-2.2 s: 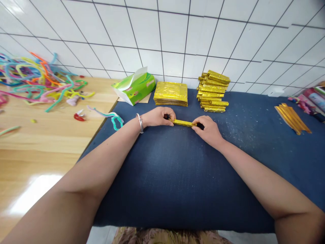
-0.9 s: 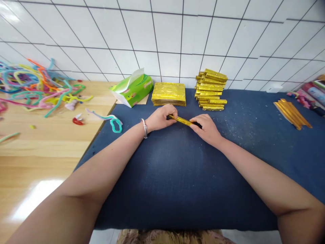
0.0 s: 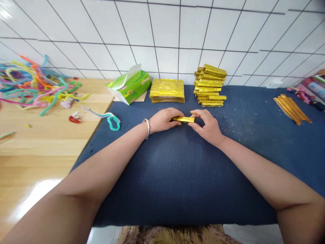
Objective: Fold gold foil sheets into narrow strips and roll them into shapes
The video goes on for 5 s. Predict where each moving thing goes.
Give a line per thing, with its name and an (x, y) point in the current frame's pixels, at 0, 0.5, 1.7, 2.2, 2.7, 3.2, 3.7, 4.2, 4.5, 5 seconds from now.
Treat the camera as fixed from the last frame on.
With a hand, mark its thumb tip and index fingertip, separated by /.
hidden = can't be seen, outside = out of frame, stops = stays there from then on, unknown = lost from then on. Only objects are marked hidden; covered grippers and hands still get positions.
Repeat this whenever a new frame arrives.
rolled gold foil tube: (184, 119) (182, 114) (185, 117) (191, 118) (192, 119) (189, 111) (188, 114) (189, 117) stops
left hand: (180, 124)/(185, 118) (182, 121)/(183, 115) (183, 122)/(185, 111) (192, 125)/(194, 108) (193, 124)/(196, 115) (185, 112)/(181, 107) (183, 114)/(181, 111) (183, 117)/(184, 115) stops
right hand: (192, 123)/(191, 112) (192, 125)/(190, 116) (193, 122)/(191, 115) (192, 124)/(190, 120) (192, 125)/(190, 122) (197, 120)/(194, 110) (195, 120)/(193, 111) (193, 122)/(191, 116) stops

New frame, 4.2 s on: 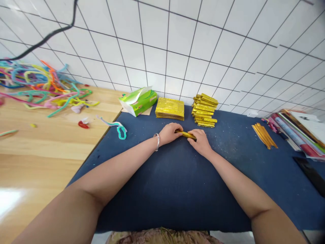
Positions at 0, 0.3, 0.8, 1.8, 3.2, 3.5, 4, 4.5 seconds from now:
rolled gold foil tube: (187, 134) (186, 134) (186, 134) (186, 132) (189, 135) (189, 135) (189, 135) (210, 100)
left hand: (182, 134)/(183, 132) (183, 134)/(183, 132) (184, 134)/(184, 132) (182, 135)/(184, 128) (183, 138)/(184, 131) (181, 137)/(184, 134) (184, 135)/(185, 130) (182, 129)/(183, 126)
right hand: (190, 139)/(188, 133) (189, 139)/(187, 134) (188, 138)/(187, 132) (191, 138)/(189, 130) (194, 140)/(194, 132) (193, 140)/(193, 136) (194, 140)/(194, 136) (211, 114)/(216, 106)

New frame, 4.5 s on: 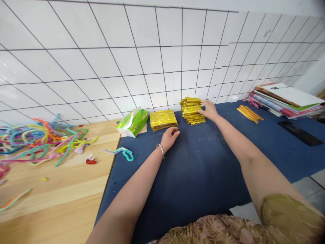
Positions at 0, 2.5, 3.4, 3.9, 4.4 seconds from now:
gold foil sheet with tan backing: hidden (167, 115) (173, 147) (171, 148) (169, 147)
left hand: (179, 133)/(179, 130) (150, 126)/(157, 126) unknown
right hand: (199, 112)/(200, 104) (172, 111)/(172, 113) (177, 156)/(173, 146) (176, 149)/(174, 139) (172, 152)/(172, 140)

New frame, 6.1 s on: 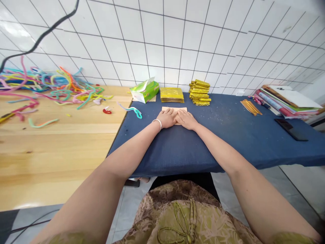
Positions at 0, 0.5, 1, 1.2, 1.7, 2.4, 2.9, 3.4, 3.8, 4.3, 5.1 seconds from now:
gold foil sheet with tan backing: (174, 115) (175, 116) (176, 114) (177, 112) (178, 114) (180, 111) (180, 110) (181, 110) (181, 112) (180, 113) (180, 114)
left hand: (177, 119)/(178, 112) (170, 127)/(174, 116) (166, 121)/(172, 115) (169, 117)/(170, 116) (172, 114)/(171, 110) (172, 110)/(168, 107) (172, 109)/(171, 106) (173, 109)/(171, 106) (171, 106)/(173, 107) (171, 107)/(172, 108) (170, 110)/(167, 114)
right hand: (177, 118)/(177, 111) (185, 124)/(180, 113) (189, 116)/(184, 112) (187, 116)/(186, 119) (187, 117)/(192, 119) (191, 114)/(191, 115) (192, 113)/(193, 115) (192, 112)/(191, 108) (191, 113)/(193, 115) stops

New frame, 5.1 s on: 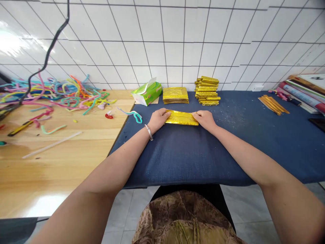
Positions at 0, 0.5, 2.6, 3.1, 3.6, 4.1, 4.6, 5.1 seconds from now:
gold foil sheet with tan backing: (182, 118) (178, 117) (181, 118) (180, 117) (176, 117) (177, 117) (178, 116) (175, 118)
left hand: (171, 113)/(168, 118) (169, 113)/(170, 108) (166, 102)/(174, 101) unknown
right hand: (194, 113)/(199, 120) (187, 113)/(190, 115) (180, 98)/(171, 100) (175, 106)/(171, 105) (176, 109)/(172, 107) (178, 115)/(177, 109) (178, 116)/(180, 110) (182, 120)/(183, 111)

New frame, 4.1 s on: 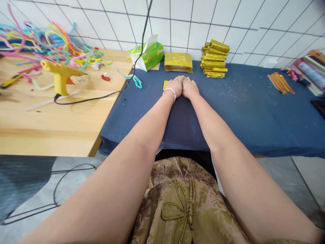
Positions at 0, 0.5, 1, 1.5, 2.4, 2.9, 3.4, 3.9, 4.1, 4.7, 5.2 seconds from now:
left hand: (183, 83)/(186, 76) (181, 85)/(181, 79) (173, 84)/(168, 75) (185, 91)/(186, 84) (179, 88)/(181, 79) (180, 89)/(183, 79) (180, 88)/(183, 80) (178, 86)/(175, 76) (175, 81)/(175, 76) (172, 83)/(171, 75) (169, 79)/(170, 78)
right hand: (181, 83)/(180, 76) (181, 84)/(183, 79) (185, 88)/(187, 80) (187, 88)/(189, 80) unknown

